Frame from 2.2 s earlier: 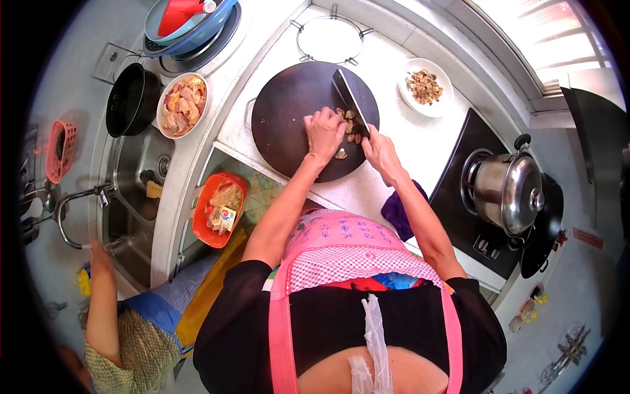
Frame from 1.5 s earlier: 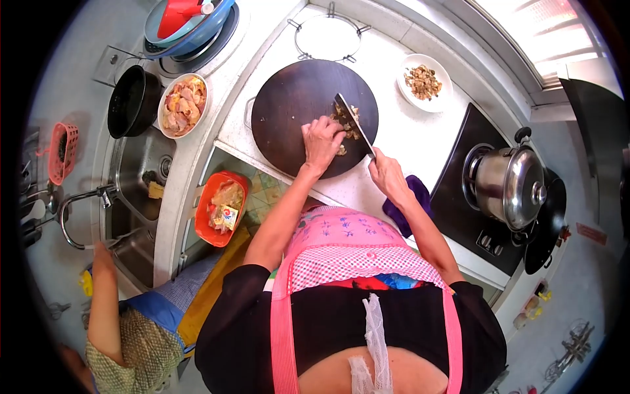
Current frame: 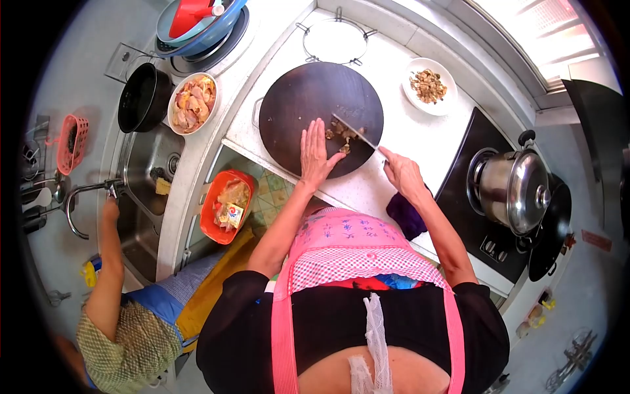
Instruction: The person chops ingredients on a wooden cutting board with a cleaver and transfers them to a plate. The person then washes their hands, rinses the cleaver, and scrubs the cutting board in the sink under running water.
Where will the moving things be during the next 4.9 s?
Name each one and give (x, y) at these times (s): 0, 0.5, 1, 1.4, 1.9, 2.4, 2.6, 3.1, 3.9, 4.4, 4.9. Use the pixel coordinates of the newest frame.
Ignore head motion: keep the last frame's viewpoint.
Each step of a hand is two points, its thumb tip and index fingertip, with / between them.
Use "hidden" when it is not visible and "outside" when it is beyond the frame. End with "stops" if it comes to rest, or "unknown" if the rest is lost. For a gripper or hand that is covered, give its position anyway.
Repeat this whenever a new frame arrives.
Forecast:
steel cleaver: (357, 135) (362, 151) (380, 145) (462, 125) (409, 165) (425, 172) (425, 172) (345, 110) (405, 190) (305, 156) (242, 209)
chopped brown ingredient pieces: (342, 134) (344, 138) (369, 111) (441, 82) hidden hidden hidden hidden hidden hidden hidden
left hand: (344, 155)/(321, 121) (352, 143)/(333, 117) (376, 111)/(366, 92) (447, 57)/(445, 54) (364, 138)/(365, 129) (424, 90)/(424, 86) (424, 110)/(429, 96) (298, 136)/(283, 116) (299, 163)/(299, 154) (314, 167)/(289, 146) (217, 207)/(213, 203)
right hand: (389, 162)/(384, 148) (370, 179)/(371, 182) (379, 166)/(376, 166) (454, 151)/(451, 153) (412, 191)/(411, 193) (424, 198)/(422, 200) (423, 198)/(421, 200) (367, 139)/(363, 119) (409, 217)/(406, 218) (317, 189)/(318, 193) (266, 223)/(271, 224)

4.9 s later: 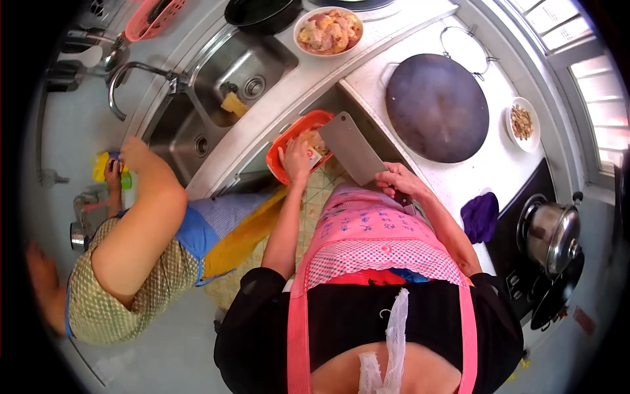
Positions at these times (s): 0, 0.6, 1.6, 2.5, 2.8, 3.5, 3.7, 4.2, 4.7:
steel cleaver: (355, 152) (458, 180) (504, 238) (509, 223) (504, 219) (507, 221) stops
left hand: (305, 143)/(300, 137) (396, 104)/(397, 99) (492, 179)/(492, 178) (507, 153)/(508, 152) (488, 164)/(490, 164) (501, 167)/(502, 165) (499, 166)/(498, 165) (527, 125)/(529, 122) (502, 167)/(502, 164)
right hand: (376, 176)/(381, 179) (453, 212)/(450, 209) (491, 255)/(489, 253) (499, 241)/(497, 239) (495, 239)/(493, 236) (498, 241)/(495, 240) (498, 240)/(495, 240) stops

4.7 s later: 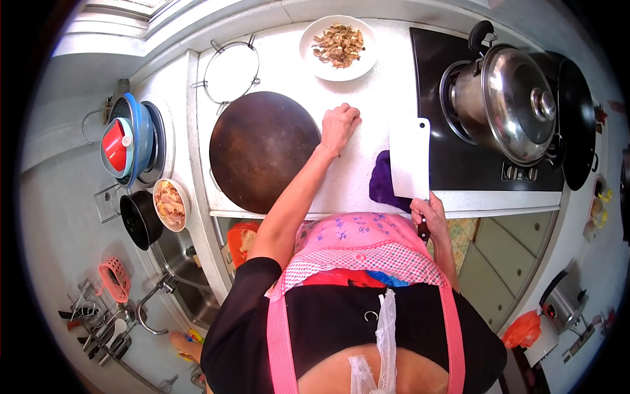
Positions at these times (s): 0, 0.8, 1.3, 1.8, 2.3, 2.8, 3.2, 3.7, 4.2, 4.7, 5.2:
steel cleaver: (411, 164) (410, 159) (410, 158) (405, 163) (393, 163) (371, 170) (280, 158) (248, 162) stops
left hand: (359, 119)/(356, 116) (304, 83)/(305, 82) (317, 93)/(315, 91) (333, 158)/(335, 157) (332, 123)/(334, 119) (300, 126)/(292, 119) (254, 262)/(255, 259) (253, 275)/(253, 275) (247, 288)/(245, 286) (246, 270)/(242, 265) (221, 289)/(218, 277)
right hand: (417, 199)/(414, 198) (416, 194)/(414, 193) (416, 193)/(414, 192) (412, 198)/(410, 197) (404, 203)/(405, 201) (386, 204)/(387, 200) (307, 196)/(299, 181) (272, 188)/(257, 181) (279, 237)/(267, 232) (267, 262)/(260, 256) (245, 262)/(240, 257)

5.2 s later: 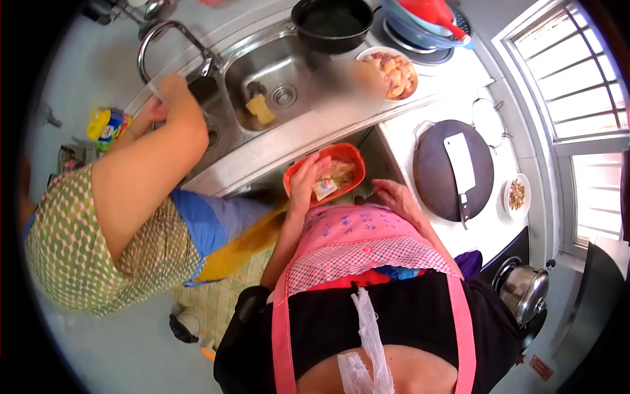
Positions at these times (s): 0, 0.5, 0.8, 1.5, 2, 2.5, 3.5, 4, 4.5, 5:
white bowl of raw chicken: (389, 74) (386, 75) (386, 75) (326, 54) (269, 41) (273, 41) (340, 89) (346, 141) (386, 91) (383, 75)
left hand: (314, 166)/(319, 155) (345, 154)/(347, 145) (348, 133)/(346, 122) (351, 47)/(306, 26) (270, 33)/(247, 35) (269, 35)/(250, 38) (311, 96)/(303, 87) (324, 76)/(314, 56) (312, 135)/(306, 121) (321, 149)/(317, 138)
right hand: (381, 192)/(376, 183) (426, 85)/(421, 83) (410, 84)/(402, 81) (359, 46)/(353, 42) (275, 22)/(274, 14) (277, 23)/(274, 15) (367, 105)/(358, 99) (384, 148)/(370, 138) (410, 110)/(401, 104) (406, 91)/(400, 87)

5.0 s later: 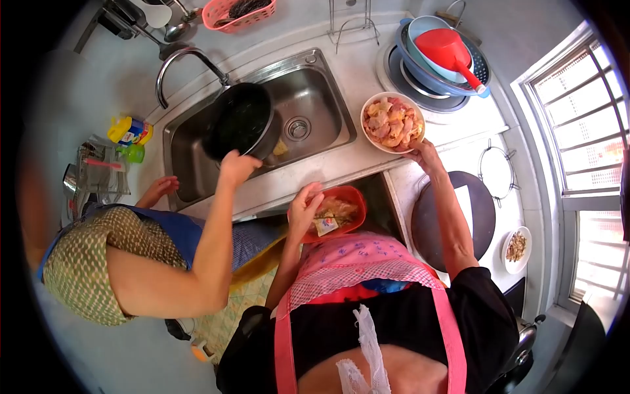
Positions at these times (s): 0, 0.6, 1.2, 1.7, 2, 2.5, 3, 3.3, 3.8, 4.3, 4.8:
right hand: (412, 142)/(407, 136) (412, 177)/(405, 169) (259, 131)/(262, 131) (226, 100)/(231, 102) (225, 103)/(228, 100) (191, 128)/(203, 119) (205, 131)/(214, 125) (191, 140)/(194, 138) (203, 142)/(207, 137) (202, 132)/(210, 135) (201, 126)/(200, 128)

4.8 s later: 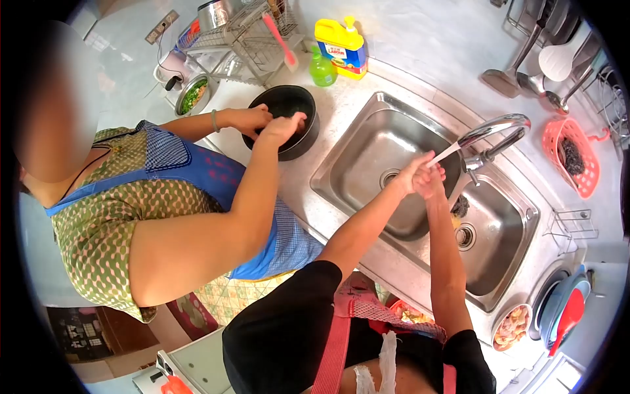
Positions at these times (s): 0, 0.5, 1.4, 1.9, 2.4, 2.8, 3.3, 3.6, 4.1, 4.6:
left hand: (429, 153)/(436, 163) (419, 182)/(421, 187) (465, 254)/(465, 238) (461, 265)/(465, 253) (438, 271)/(439, 253) (436, 268)/(432, 251) (441, 240)/(425, 215) (439, 272)/(435, 250) (372, 188)/(345, 165) (400, 270)/(397, 251)
right hand: (430, 160)/(429, 164) (416, 203)/(421, 190) (485, 294)/(498, 285) (463, 373)/(469, 367) outside outside outside outside outside outside

